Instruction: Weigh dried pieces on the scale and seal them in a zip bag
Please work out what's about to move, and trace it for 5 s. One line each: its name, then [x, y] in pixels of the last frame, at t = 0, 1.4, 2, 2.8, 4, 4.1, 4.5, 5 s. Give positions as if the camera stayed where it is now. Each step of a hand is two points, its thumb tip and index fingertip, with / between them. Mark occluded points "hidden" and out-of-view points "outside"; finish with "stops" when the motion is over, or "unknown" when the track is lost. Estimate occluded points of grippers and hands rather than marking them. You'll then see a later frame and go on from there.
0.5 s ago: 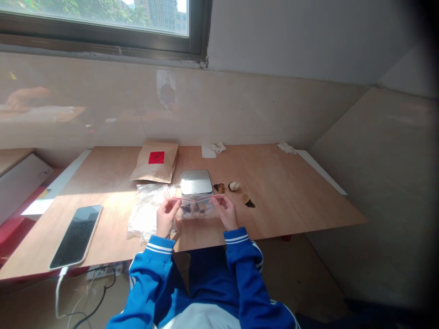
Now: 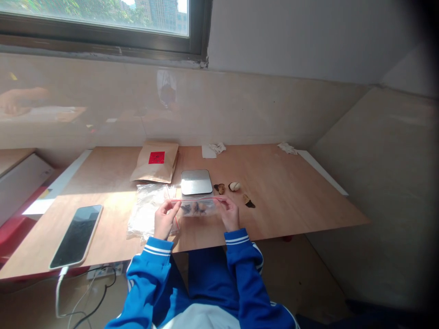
clear zip bag with dried pieces: [198, 207] [197, 212] [196, 213] [196, 214] stops
left hand: [181, 204]/[179, 203] [185, 207]/[185, 206] [186, 209]/[185, 206] [186, 209]/[184, 206] [188, 208]/[187, 206] [188, 208]/[186, 206] [188, 208]/[186, 207] [192, 211]/[192, 210]
right hand: [215, 200]/[215, 200] [210, 203]/[209, 205] [210, 204]/[208, 204] [210, 204]/[207, 206] [206, 206]/[206, 206] [206, 207]/[206, 206] [206, 208]/[206, 207] [202, 209]/[202, 210]

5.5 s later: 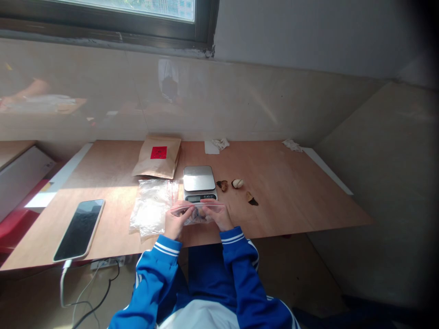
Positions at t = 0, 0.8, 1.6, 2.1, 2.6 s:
clear zip bag with dried pieces: [198, 214] [198, 215] [200, 214] [201, 216] [211, 203]
right hand: [203, 208]/[201, 204] [199, 208]/[200, 207] [206, 203]/[205, 207] [219, 196]/[206, 204] [235, 180]/[228, 186]

